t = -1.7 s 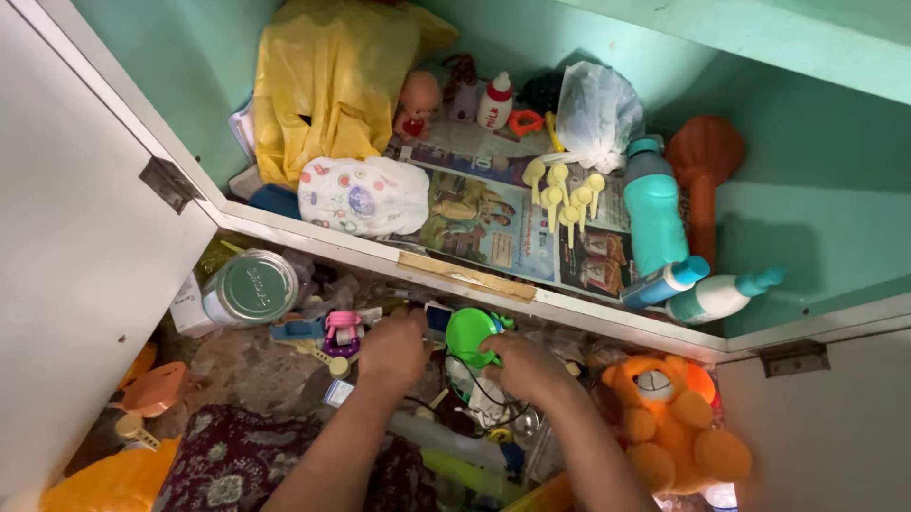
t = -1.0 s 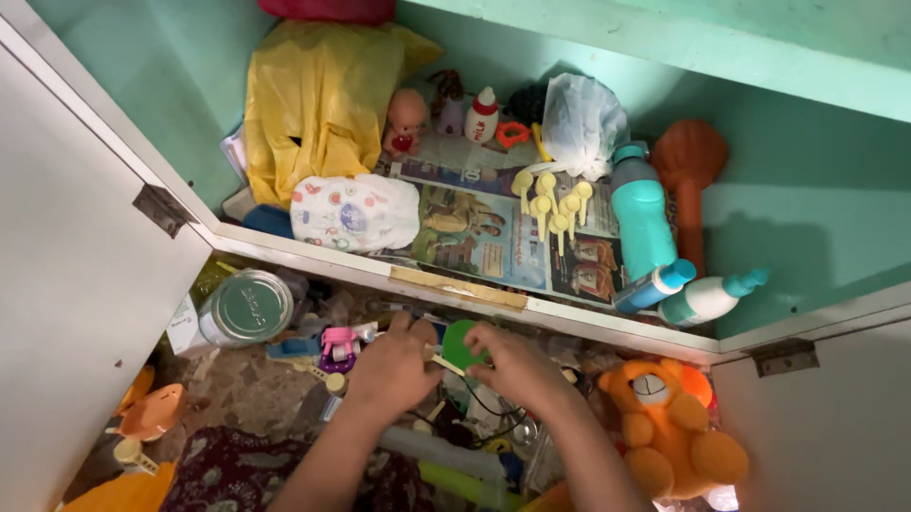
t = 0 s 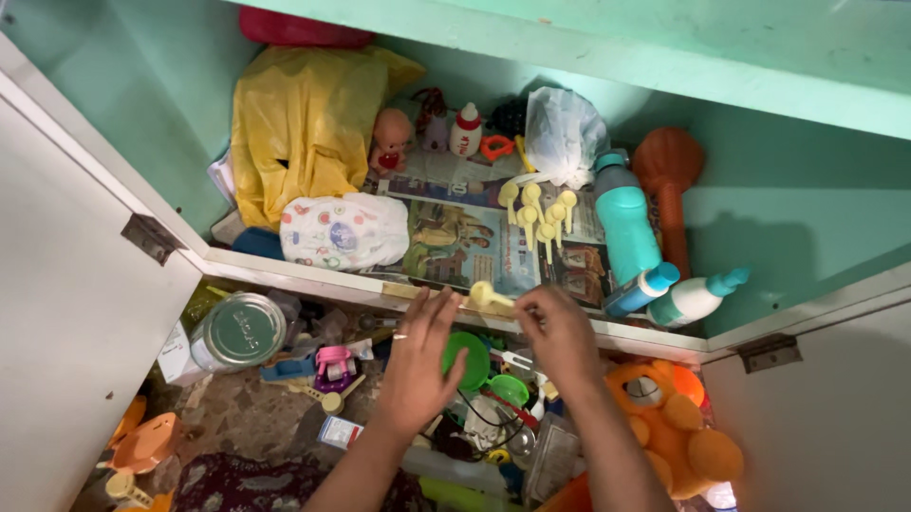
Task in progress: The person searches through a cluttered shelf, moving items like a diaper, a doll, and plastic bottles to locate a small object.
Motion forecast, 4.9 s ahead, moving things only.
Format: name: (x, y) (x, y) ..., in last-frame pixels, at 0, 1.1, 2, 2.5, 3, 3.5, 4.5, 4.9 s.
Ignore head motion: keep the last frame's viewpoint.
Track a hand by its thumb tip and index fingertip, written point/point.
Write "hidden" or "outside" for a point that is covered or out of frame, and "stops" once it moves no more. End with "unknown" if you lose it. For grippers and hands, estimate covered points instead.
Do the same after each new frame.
pale yellow measuring scoop: (490, 296) (545, 231) stops
pale yellow measuring scoop: hidden hidden hidden hidden hidden hidden (468, 311) (465, 332)
left hand: (464, 348)/(453, 296) (464, 371)/(468, 323) (462, 368)/(469, 334) (459, 365)/(469, 337) (449, 339)/(451, 322) (429, 417)/(424, 405) (466, 353)/(462, 340) (464, 347)/(453, 317)
right hand: (510, 316)/(511, 312) (556, 249)/(566, 252) (544, 259)/(559, 262) (542, 263)/(556, 266) (530, 256)/(539, 256) (492, 367)/(493, 343) (471, 354)/(458, 325) (484, 342)/(479, 339)

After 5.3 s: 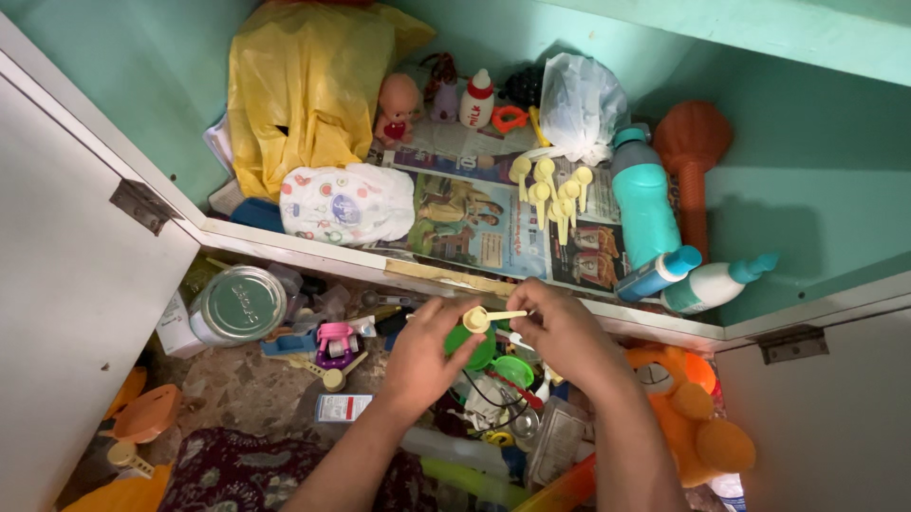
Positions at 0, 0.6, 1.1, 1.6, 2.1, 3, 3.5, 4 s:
pale yellow measuring scoop: (484, 319) (483, 311) (522, 273) (568, 255) (525, 240) (522, 217) stops
left hand: (482, 337)/(477, 299) (478, 326)/(473, 284) (473, 343)/(474, 292) (471, 353)/(478, 315) (472, 362)/(479, 318) (471, 353)/(476, 320) (458, 332)/(456, 314) (504, 352)/(509, 322)
right hand: (509, 324)/(516, 310) (511, 330)/(519, 321) (540, 305)/(549, 297) (579, 284)/(585, 280) (538, 264)/(543, 259) (526, 240)/(531, 230) (464, 287)/(472, 273) (292, 379)/(274, 354)

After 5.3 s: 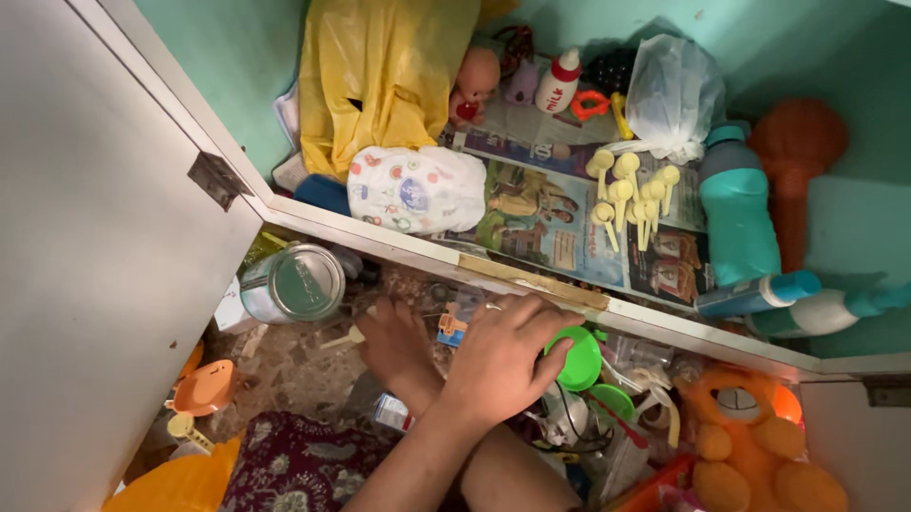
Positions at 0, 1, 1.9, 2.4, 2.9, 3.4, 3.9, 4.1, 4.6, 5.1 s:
pale yellow measuring scoop: (352, 336) (555, 312) (532, 307) (527, 303) (600, 231) (599, 215) stops
left hand: (567, 347)/(575, 321) (544, 339)/(544, 294) (533, 328)/(522, 296) (527, 324)/(518, 287) (544, 348)/(554, 303) (543, 346)/(548, 308) (543, 341)/(551, 310) (541, 343)/(535, 326) (504, 369)/(516, 329) (546, 370)/(537, 351)
right hand: (361, 346)/(361, 324) (553, 330)/(551, 297) (550, 327)/(551, 305) (557, 329)/(562, 319) (616, 268)/(625, 262) (614, 239)/(619, 235) (617, 231)/(627, 233) (624, 224)/(635, 220) (573, 300)/(617, 259) (594, 342)/(588, 314)

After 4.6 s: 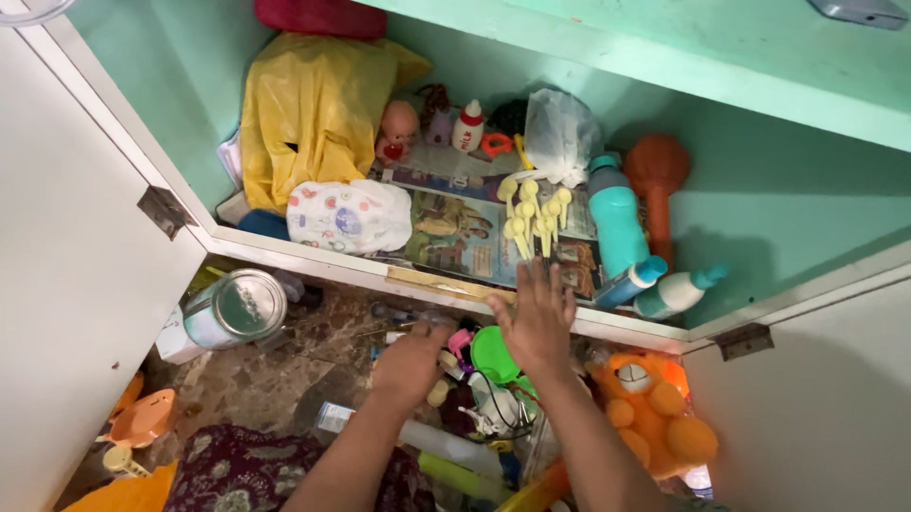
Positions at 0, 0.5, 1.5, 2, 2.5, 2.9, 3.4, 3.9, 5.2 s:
pale yellow measuring scoop: hidden (473, 342) (490, 280) (568, 227) (573, 241) (572, 242) (570, 239) stops
left hand: (439, 367)/(448, 331) (469, 355)/(461, 341) (463, 325)/(460, 282) (471, 341)/(478, 302) (465, 343)/(473, 312) (469, 342)/(472, 317) (468, 347)/(473, 321) (469, 343)/(473, 321) (462, 359)/(459, 335)
right hand: (489, 297)/(523, 263) (506, 329)/(501, 307) (497, 318)/(504, 318) (574, 246)/(578, 252) (571, 249)/(580, 250) (563, 260)/(573, 256) (558, 263)/(570, 255) (567, 259)/(568, 251) (486, 336)/(484, 316)

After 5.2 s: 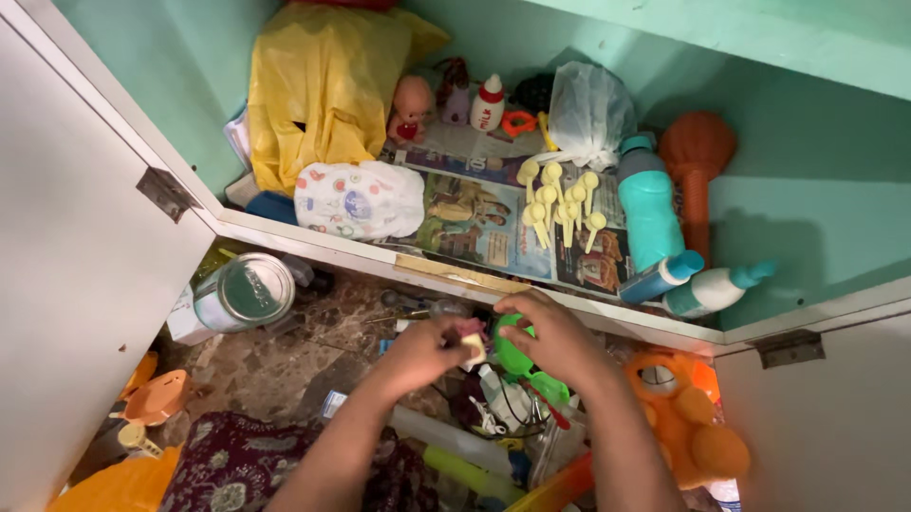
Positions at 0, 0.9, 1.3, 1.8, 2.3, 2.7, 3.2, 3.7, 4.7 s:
pale yellow measuring scoop: (473, 343) (484, 310) (475, 289) (465, 288) (477, 281) (559, 243) (585, 224) stops
pale yellow scoop with perforated handle: (473, 353) (466, 333) (462, 320) (448, 307) (455, 305) (463, 302) (477, 296) (488, 304) (476, 293)
left hand: (474, 355)/(473, 328) (459, 304)/(480, 311) (446, 296)/(464, 303) (460, 304)/(460, 284) (465, 302)/(465, 280) (456, 323)/(471, 283) (480, 321)/(483, 285) (487, 326)/(486, 294) (473, 311)/(472, 280)
right hand: (501, 332)/(499, 311) (493, 326)/(499, 304) (498, 309)/(498, 301) (492, 307)/(492, 301) (504, 304)/(508, 294) (577, 268)/(585, 264) (584, 241)/(600, 245) (589, 243)/(603, 246) (489, 289)/(490, 276)

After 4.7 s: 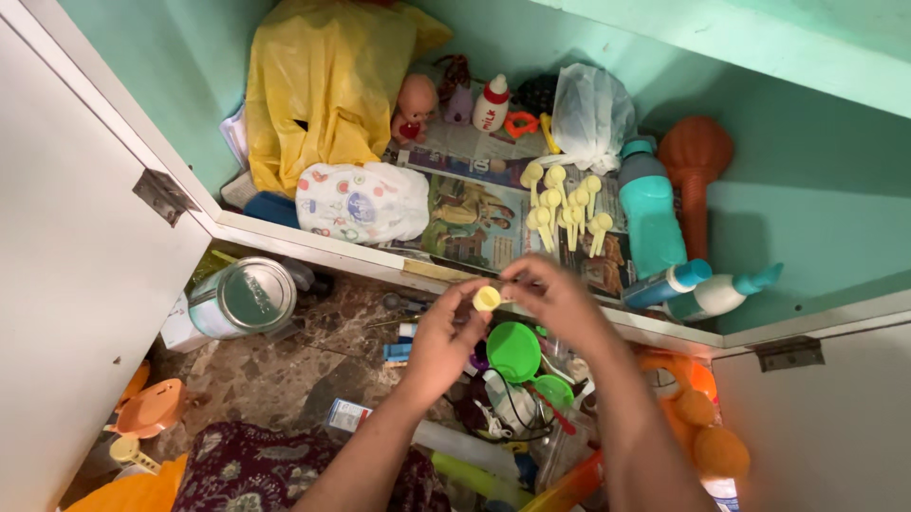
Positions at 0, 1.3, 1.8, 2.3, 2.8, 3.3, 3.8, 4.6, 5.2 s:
pale yellow scoop with perforated handle: (490, 297) (575, 262) stops
green plastic bowl: (514, 350) (514, 350) (514, 350) (514, 350) (511, 330) (444, 334) (402, 332) (330, 329) (330, 329)
pink and purple toy: (478, 356) (478, 356) (478, 356) (478, 356) (478, 356) (478, 356) (449, 335) (414, 311) (389, 313)
left hand: (487, 316)/(486, 284) (496, 350)/(497, 333) (493, 348)/(489, 346) (471, 324)/(473, 310) (410, 346)/(412, 333) (399, 343)/(395, 337) (472, 361)/(476, 337) (412, 330)/(415, 314) (446, 341)/(462, 312)
right hand: (503, 293)/(503, 280) (589, 283)/(594, 276) (588, 285)/(592, 279) (505, 337)/(509, 337) (476, 364)/(494, 335) (439, 385)/(430, 360) (536, 343)/(541, 337) (568, 342)/(577, 344) (550, 354)/(559, 351)

